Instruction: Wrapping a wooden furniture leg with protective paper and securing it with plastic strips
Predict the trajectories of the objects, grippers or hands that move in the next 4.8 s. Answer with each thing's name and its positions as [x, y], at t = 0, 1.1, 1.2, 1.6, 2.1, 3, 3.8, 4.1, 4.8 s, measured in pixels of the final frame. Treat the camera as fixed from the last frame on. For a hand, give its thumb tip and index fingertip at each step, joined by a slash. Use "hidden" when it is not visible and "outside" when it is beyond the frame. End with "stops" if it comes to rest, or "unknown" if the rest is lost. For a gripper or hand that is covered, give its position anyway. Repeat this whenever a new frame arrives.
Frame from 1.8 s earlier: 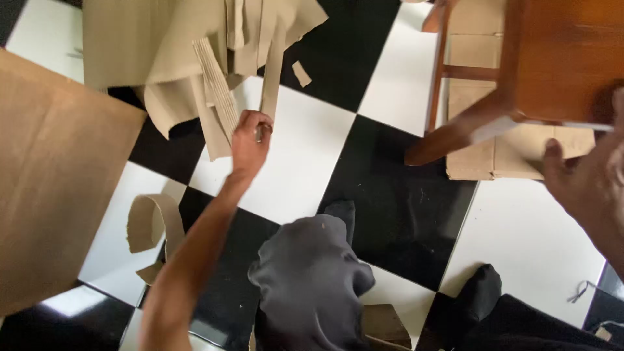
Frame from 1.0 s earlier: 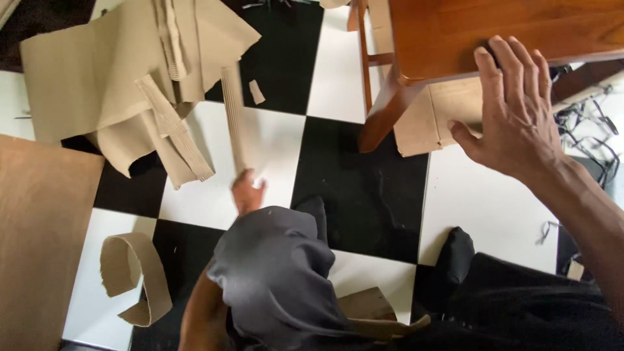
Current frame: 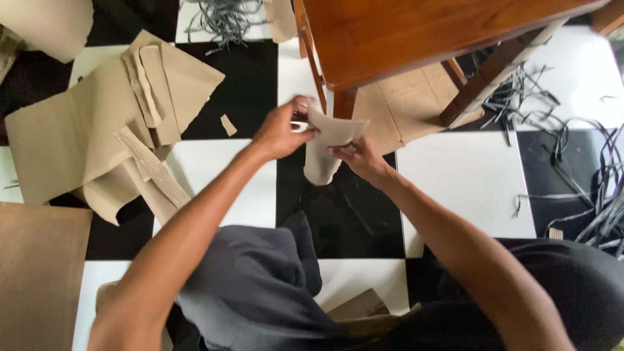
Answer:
corrugated brown paper strip: [329, 144] [340, 124] [340, 125] [337, 126] [340, 126] [351, 125] [353, 122] [353, 125] [347, 140]
left hand: [320, 134]/[313, 102] [325, 116]/[319, 108] [324, 118]/[319, 108] [320, 114]/[316, 108] [324, 111]/[327, 98] [358, 119]/[332, 103] [362, 114]/[329, 98] stops
right hand: [327, 150]/[329, 145] [354, 123]/[365, 117] [352, 124]/[363, 118] [354, 127]/[359, 128] [351, 128]/[354, 131] [338, 139]/[358, 127] [338, 142]/[356, 133] [340, 142]/[357, 132] [322, 171]/[345, 162]

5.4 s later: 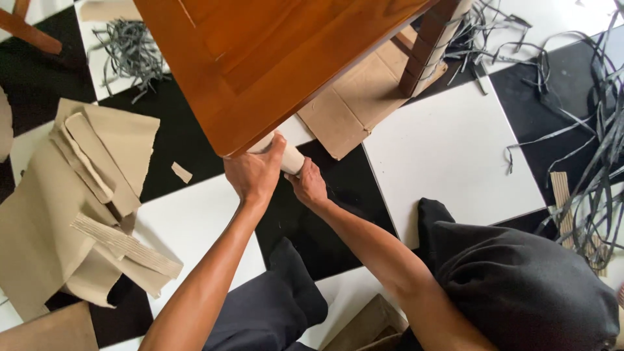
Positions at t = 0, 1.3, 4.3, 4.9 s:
corrugated brown paper strip: [283, 152] [278, 145] [286, 176] [290, 171]
bunch of short black plastic strips: [478, 39] [478, 39] [404, 152] [372, 174]
left hand: [283, 141]/[244, 132] [275, 130]/[233, 124] [255, 176]/[242, 172] [266, 166]/[226, 171]
right hand: [285, 176]/[300, 164] [287, 166]/[289, 139] [391, 160]/[396, 151] [469, 120]/[489, 109]

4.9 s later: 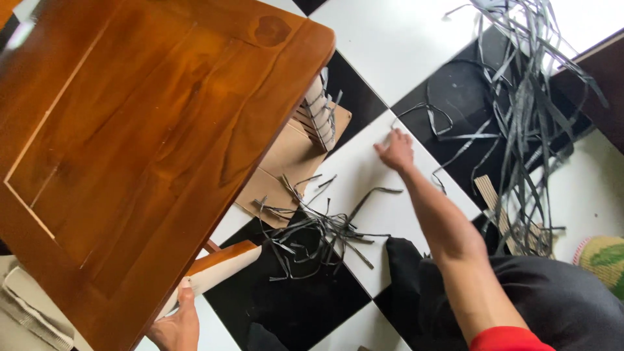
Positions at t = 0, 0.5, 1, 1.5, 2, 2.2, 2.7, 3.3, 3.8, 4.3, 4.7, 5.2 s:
corrugated brown paper strip: [216, 273] [210, 269] [208, 267] [213, 270] [199, 296] [198, 291] [178, 280] [188, 274] [195, 270] [211, 273] [216, 268] [221, 276]
single black plastic strip: [423, 106] [358, 161] [357, 156] [305, 162] [172, 294] [160, 303] [135, 294] [149, 286] [159, 280] [155, 309] [158, 299] [160, 319]
left hand: [186, 285]/[150, 303] [188, 271]/[166, 275] [198, 268]/[171, 266] [204, 264]/[174, 264] [187, 275]/[149, 279] [185, 275]/[151, 280] [275, 297]/[271, 298] [362, 297]/[365, 298] [295, 301]/[298, 299] [189, 278]/[163, 267] [188, 266]/[173, 265] [195, 277]/[175, 261]
right hand: [375, 147]/[389, 130] [338, 200]/[341, 197] [344, 179]/[346, 174] [306, 165]/[315, 151] [199, 258]/[203, 260] [198, 270]/[195, 266] [177, 267]/[173, 258] [189, 259]/[203, 261] [189, 258]/[180, 243] [205, 250]/[191, 231] [209, 245]/[203, 226] [207, 263]/[192, 240]

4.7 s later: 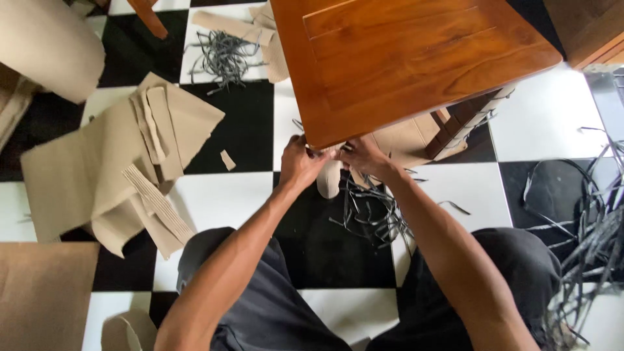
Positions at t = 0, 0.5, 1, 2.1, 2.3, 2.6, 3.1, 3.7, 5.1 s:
corrugated brown paper strip: [330, 174] [339, 177] [332, 179] [321, 164] [318, 161] [316, 161] [319, 157] stops
single black plastic strip: [320, 151] [321, 161] [332, 163] [325, 161] [324, 159] [323, 163] [320, 163] [325, 159] [325, 157]
left hand: [331, 153]/[315, 148] [326, 164]/[318, 146] [317, 157]/[324, 146] [317, 167]/[315, 172] [321, 172]/[318, 174] [321, 185]/[321, 182] [328, 186]/[330, 183] [315, 170]/[323, 162] [323, 161]/[326, 166]
right hand: [335, 157]/[336, 144] [336, 163]/[333, 144] [336, 168]/[332, 147] [330, 172]/[330, 168] [331, 168]/[328, 169] [330, 163]/[328, 165] [325, 165]/[317, 161] [325, 169]/[321, 169] [323, 166]/[326, 168]

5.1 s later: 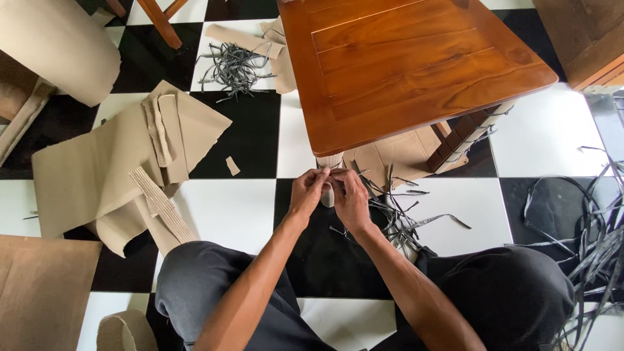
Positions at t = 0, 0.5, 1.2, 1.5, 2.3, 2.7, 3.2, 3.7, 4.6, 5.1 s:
left hand: [328, 172]/[330, 177] [314, 167]/[315, 170] [298, 165]/[304, 168] [300, 166]/[307, 169] [314, 165]/[314, 168] [322, 171]/[318, 173] [320, 168]/[321, 170] [325, 173]/[323, 170] stops
right hand: [328, 178]/[331, 180] [343, 171]/[340, 176] [351, 166]/[347, 171] [342, 173]/[338, 176] [336, 174]/[334, 175] [332, 176]/[329, 179] [323, 178]/[320, 182] [325, 180]/[323, 184] [325, 174]/[327, 174] [328, 175]/[329, 174]

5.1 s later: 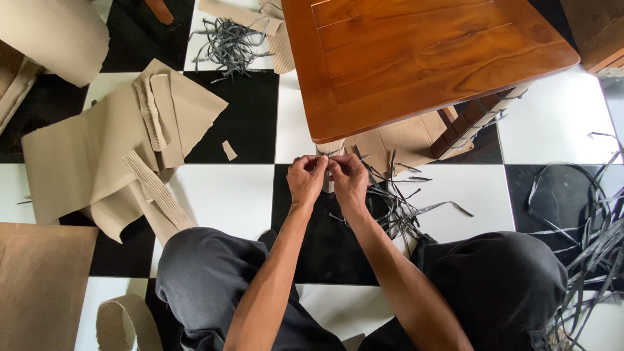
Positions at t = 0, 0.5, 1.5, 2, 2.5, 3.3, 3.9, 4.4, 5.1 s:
left hand: [326, 159]/[323, 161] [325, 159]/[323, 163] [327, 161]/[324, 160] [326, 160]/[322, 157] [326, 159]/[326, 157] [326, 158]/[322, 157] [322, 156]/[320, 156] [316, 151]/[312, 151] [309, 165]/[306, 162]
right hand: [330, 162]/[330, 161] [331, 159]/[334, 155] [329, 160]/[334, 154] [333, 157]/[340, 152] [329, 154]/[336, 151] [332, 155]/[335, 153] [330, 154]/[333, 154] [353, 154]/[352, 159] [340, 223]/[336, 218]

